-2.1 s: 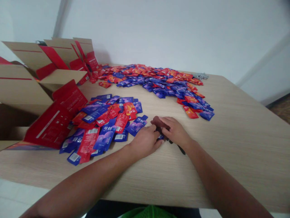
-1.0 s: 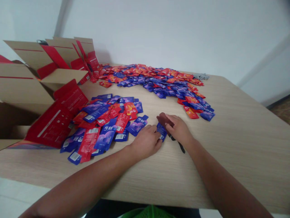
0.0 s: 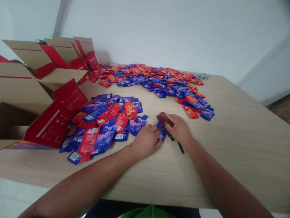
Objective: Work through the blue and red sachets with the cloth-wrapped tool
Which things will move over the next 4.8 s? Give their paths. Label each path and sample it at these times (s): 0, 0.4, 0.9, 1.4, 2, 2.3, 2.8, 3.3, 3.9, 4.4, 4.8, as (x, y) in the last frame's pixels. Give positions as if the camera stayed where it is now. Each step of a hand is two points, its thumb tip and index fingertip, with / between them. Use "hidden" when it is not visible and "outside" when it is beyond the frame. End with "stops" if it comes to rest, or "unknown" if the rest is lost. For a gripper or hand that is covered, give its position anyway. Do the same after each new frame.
brown cloth-wrapped tool: (166, 122) (162, 127) (163, 123) (167, 118) (170, 116) (170, 116) (168, 117) (167, 123) (161, 128) (157, 145) (163, 154)
blue sachet: (161, 131) (161, 138) (161, 134) (162, 130) (162, 125) (150, 114) (118, 105) (115, 111) stops
red sachet: (191, 112) (191, 112) (191, 112) (191, 112) (191, 112) (191, 112) (191, 112) (193, 113) (178, 114) (165, 116) (163, 123)
left hand: (161, 140)/(159, 138) (161, 140)/(160, 138) (161, 140)/(159, 139) (165, 143)/(160, 138) (157, 136)/(161, 129) (145, 119)/(147, 113) (123, 107)/(123, 102) (191, 114)/(197, 102) (178, 118)/(182, 112) (163, 125)/(170, 119) (163, 137)/(167, 131)
right hand: (167, 124)/(163, 114) (163, 130)/(156, 122) (163, 125)/(159, 117) (167, 119)/(164, 112) (170, 117)/(169, 110) (171, 116)/(170, 109) (169, 118)/(167, 111) (165, 122)/(162, 120) (162, 131)/(156, 128) (162, 146)/(155, 144) (168, 154)/(158, 153)

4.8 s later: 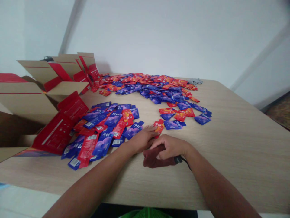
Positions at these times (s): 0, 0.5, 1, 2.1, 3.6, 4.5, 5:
brown cloth-wrapped tool: (156, 158) (166, 128) (166, 125) (156, 130) (156, 127) (157, 126) (161, 123)
red sachet: (158, 128) (156, 135) (155, 130) (157, 125) (155, 136) (155, 134) (157, 134)
left hand: (157, 141)/(162, 136) (156, 144)/(161, 134) (156, 141)/(155, 137) (154, 137)/(153, 138) (153, 137)/(154, 139) (153, 137)/(153, 139) (155, 143)/(156, 144)
right hand: (161, 158)/(151, 157) (165, 128)/(162, 125) (165, 124)/(164, 118) (157, 137)/(153, 125) (158, 132)/(152, 121) (159, 130)/(154, 119) (163, 126)/(158, 117)

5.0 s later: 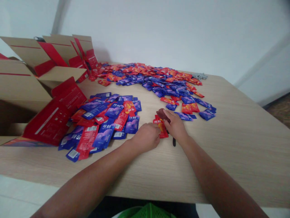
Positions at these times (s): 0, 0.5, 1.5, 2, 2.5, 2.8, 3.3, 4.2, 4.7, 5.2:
brown cloth-wrapped tool: (164, 117) (172, 115) (159, 122) (163, 118) (164, 118) (159, 122) (164, 118) (163, 118) (166, 116) (174, 113)
left hand: (158, 136)/(159, 137) (157, 132)/(156, 131) (158, 131)/(155, 129) (158, 130)/(155, 129) (158, 130)/(155, 129) (157, 129)/(155, 129) (158, 130)/(155, 128) (158, 129)/(155, 129) (161, 135)/(156, 128) (154, 125)/(156, 122)
right hand: (166, 120)/(162, 110) (171, 116)/(171, 107) (161, 126)/(156, 116) (165, 122)/(161, 112) (165, 121)/(162, 112) (162, 125)/(156, 115) (166, 121)/(162, 112) (165, 121)/(161, 112) (168, 119)/(165, 111) (173, 113)/(175, 106)

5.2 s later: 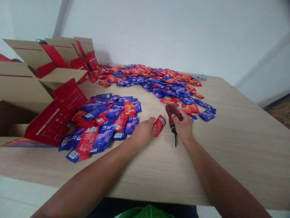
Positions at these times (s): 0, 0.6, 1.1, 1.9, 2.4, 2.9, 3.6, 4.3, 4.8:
brown cloth-wrapped tool: (174, 114) (162, 122) (160, 124) stops
red sachet: (159, 125) (158, 131) (157, 134) stops
left hand: (154, 126)/(156, 123) (158, 132)/(156, 129) stops
right hand: (173, 114)/(174, 107) (164, 125)/(159, 116) (161, 128)/(156, 117) stops

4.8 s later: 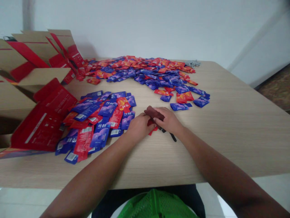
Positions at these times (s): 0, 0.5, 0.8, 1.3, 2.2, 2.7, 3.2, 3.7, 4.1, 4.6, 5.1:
brown cloth-wrapped tool: (155, 114) (156, 113) (155, 113) (155, 115) (158, 111) (159, 110) (159, 111) (163, 109) (155, 115) (160, 111) (159, 111)
red sachet: (152, 126) (152, 124) (151, 125) (151, 126) (152, 123) (153, 122) (156, 127) (160, 125) (158, 123) (155, 120) (155, 121)
left hand: (154, 125)/(151, 122) (154, 125)/(150, 122) (153, 125)/(150, 122) (153, 126)/(151, 120) (153, 125)/(150, 123) (153, 125)/(149, 124) (150, 126)/(159, 120) (153, 128)/(155, 126) stops
right hand: (156, 119)/(151, 110) (156, 117)/(153, 107) (156, 117)/(152, 107) (156, 119)/(152, 109) (158, 114)/(156, 106) (159, 113)/(158, 105) (159, 114)/(158, 105) (163, 110)/(163, 101) (156, 118)/(153, 109) (161, 114)/(158, 106) (160, 115)/(157, 106)

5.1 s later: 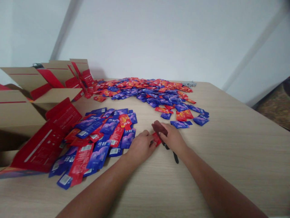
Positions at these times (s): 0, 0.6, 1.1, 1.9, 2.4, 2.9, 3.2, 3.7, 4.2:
brown cloth-wrapped tool: (160, 129) (160, 129) (158, 132) (158, 131) (163, 126) (162, 126) (157, 134) (155, 141) (154, 152)
red sachet: (156, 139) (156, 140) (155, 141) (155, 141) (157, 139) (136, 126) (126, 123) (126, 127) (126, 127)
left hand: (155, 143)/(155, 143) (155, 142)/(152, 145) (156, 144)/(153, 144) (156, 144)/(153, 144) (154, 145)/(152, 140) (129, 129)/(134, 126) (124, 123)/(124, 119) (165, 123)/(170, 117) unknown
right hand: (161, 133)/(158, 124) (161, 133)/(158, 124) (159, 136)/(155, 126) (159, 136)/(155, 126) (164, 129)/(162, 121) (164, 129)/(162, 120) (158, 137)/(154, 128) (156, 144)/(150, 137) (158, 156)/(150, 153)

